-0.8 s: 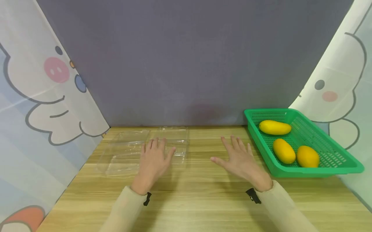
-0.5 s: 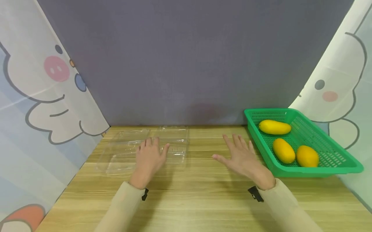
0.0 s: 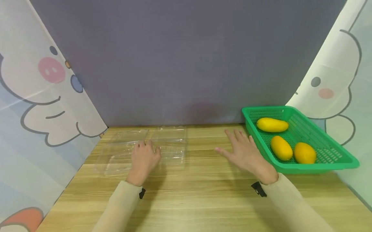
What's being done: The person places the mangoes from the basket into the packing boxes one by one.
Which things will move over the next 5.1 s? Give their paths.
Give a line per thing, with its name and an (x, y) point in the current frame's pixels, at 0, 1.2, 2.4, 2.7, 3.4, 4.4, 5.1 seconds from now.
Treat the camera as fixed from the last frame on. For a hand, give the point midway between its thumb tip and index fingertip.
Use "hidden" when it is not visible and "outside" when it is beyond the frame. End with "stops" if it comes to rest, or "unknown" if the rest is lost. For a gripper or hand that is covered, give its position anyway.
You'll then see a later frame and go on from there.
clear plastic clamshell box: (170, 144) (174, 147) (179, 150) (181, 150) (184, 150) (187, 151) (188, 151)
left hand: (151, 147) (148, 153) (155, 161) (157, 161) (161, 160) (164, 161) (166, 162)
right hand: (222, 139) (241, 129) (264, 125) (268, 125) (281, 127) (297, 133) (301, 137)

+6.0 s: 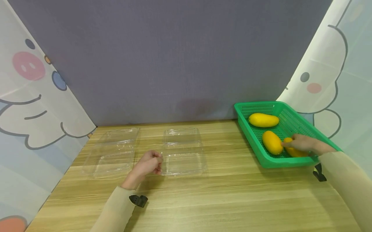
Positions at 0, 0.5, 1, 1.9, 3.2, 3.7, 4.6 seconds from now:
yellow mango: hidden hidden hidden (293, 138) (275, 132) (269, 132) (258, 131)

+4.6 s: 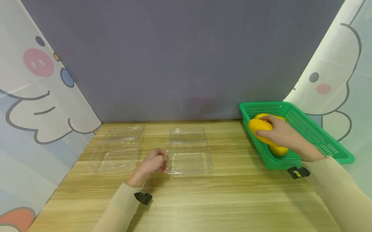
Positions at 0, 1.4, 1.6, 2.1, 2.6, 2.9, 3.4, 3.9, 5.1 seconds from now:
yellow mango: (264, 132) (248, 134) (245, 135) (239, 137) (234, 138) (231, 140) (226, 142) (219, 144) (204, 148)
right hand: (260, 125) (243, 127) (240, 128) (235, 130) (229, 131) (226, 133) (222, 135) (214, 138) (197, 144)

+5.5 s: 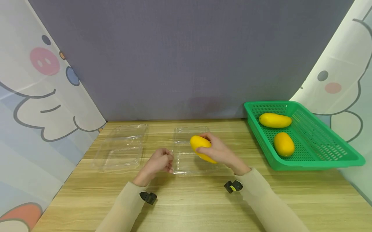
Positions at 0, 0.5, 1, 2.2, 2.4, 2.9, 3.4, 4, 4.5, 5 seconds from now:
yellow mango: (204, 150) (199, 152) (195, 154) (190, 158) (188, 158) (186, 160) stops
right hand: (197, 145) (192, 148) (189, 152) (181, 158) (180, 159) (180, 155) (179, 157) (178, 159) (178, 158) (179, 151)

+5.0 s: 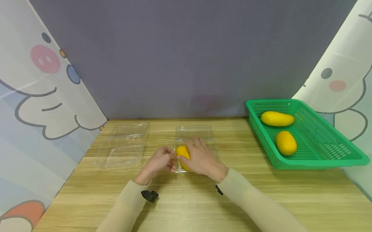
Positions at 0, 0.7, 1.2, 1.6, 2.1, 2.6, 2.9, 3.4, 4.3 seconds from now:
right hand: (180, 150) (188, 144) (195, 139) (199, 134) (205, 128) (212, 124) (217, 122) (227, 117) (243, 114)

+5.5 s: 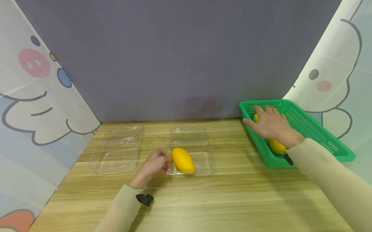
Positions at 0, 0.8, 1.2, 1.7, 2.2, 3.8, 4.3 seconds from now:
right hand: (252, 112) (266, 113) (270, 114) (274, 117) (276, 119) (278, 140) unknown

